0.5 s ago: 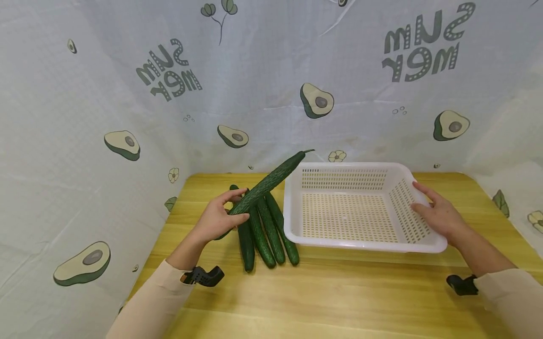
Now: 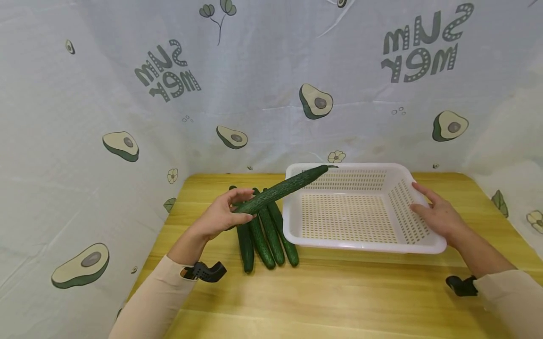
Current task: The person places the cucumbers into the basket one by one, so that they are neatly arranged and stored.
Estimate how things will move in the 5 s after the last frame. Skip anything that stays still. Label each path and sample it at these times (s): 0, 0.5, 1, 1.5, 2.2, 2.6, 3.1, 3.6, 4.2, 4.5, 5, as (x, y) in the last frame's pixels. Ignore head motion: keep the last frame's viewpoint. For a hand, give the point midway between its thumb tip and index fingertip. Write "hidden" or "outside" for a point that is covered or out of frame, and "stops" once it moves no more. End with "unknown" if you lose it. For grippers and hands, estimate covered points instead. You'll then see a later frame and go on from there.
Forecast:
long green cucumber with stem: (278, 191) (298, 198) (319, 196) (335, 185) (345, 185) (341, 188) (339, 184) (335, 182) stops
left hand: (262, 204) (274, 190) (291, 191) (312, 179) (326, 176) (325, 176) (321, 171) (312, 165) (309, 168) (309, 167) (301, 166)

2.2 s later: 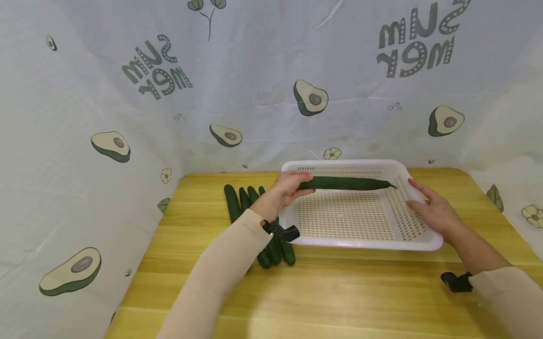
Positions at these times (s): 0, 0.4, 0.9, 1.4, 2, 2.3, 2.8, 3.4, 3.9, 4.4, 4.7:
long green cucumber with stem: (341, 183) (337, 186) (335, 182) (331, 180) stops
thick dark green cucumber: (235, 213) (235, 213) (235, 213) (235, 213) (235, 213) (235, 213) (235, 213) (235, 213) (237, 226) (235, 225) (224, 212)
left hand: (322, 174) (321, 174) (316, 168) (308, 163) (305, 166) (305, 165) (297, 164) (258, 185) (242, 207) (239, 210) (229, 203)

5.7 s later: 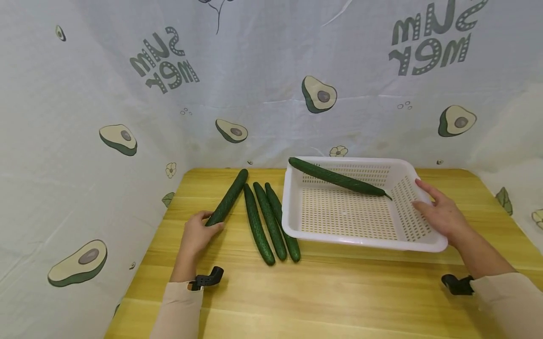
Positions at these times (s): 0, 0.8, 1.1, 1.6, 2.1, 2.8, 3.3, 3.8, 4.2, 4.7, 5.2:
thick dark green cucumber: (225, 204) (218, 194) (220, 187) (239, 183) (267, 179) (315, 179) (335, 185) (342, 190) (350, 188) stops
left hand: (226, 219) (215, 206) (215, 202) (228, 199) (250, 193) (295, 183) (320, 182) (332, 182) (340, 181) (337, 179) (329, 172)

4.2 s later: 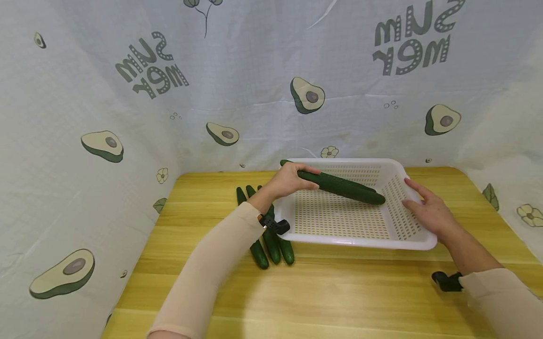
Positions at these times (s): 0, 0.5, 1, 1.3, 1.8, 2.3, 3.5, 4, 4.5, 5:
slender green cucumber: (256, 247) (256, 247) (256, 247) (256, 247) (256, 247) (256, 247) (252, 228) (238, 218) (232, 212) (228, 206)
left hand: (330, 181) (328, 179) (320, 172) (317, 172) (310, 171) (298, 168) (255, 210) (242, 205) (242, 208) (233, 208)

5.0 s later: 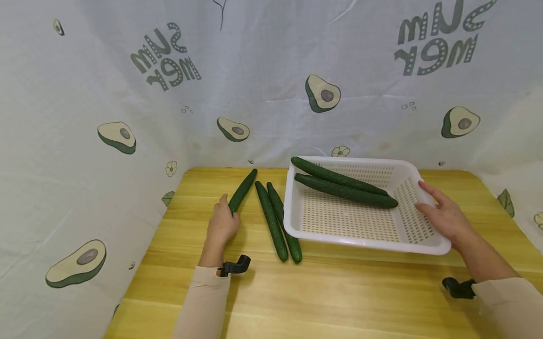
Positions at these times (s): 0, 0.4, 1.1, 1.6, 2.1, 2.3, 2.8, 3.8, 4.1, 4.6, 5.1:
slender green cucumber: (235, 202) (237, 190) (238, 176) (253, 172) (286, 183) (297, 182) (324, 187) (357, 201) (360, 202) (358, 203) (354, 199)
left hand: (239, 204) (237, 199) (233, 188) (240, 187) (267, 191) (279, 190) (306, 188) (349, 196) (353, 195) (347, 194) (336, 189)

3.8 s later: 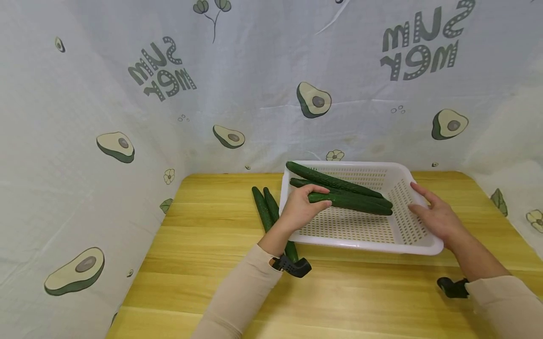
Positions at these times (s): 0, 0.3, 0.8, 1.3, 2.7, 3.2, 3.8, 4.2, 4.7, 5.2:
slender green cucumber: (266, 218) (266, 218) (266, 218) (266, 218) (266, 218) (266, 218) (264, 225) (262, 224) (243, 211) (240, 211)
left hand: (342, 198) (346, 197) (340, 196) (329, 192) (307, 185) (276, 192) (280, 219) (273, 217) (250, 210) (245, 221)

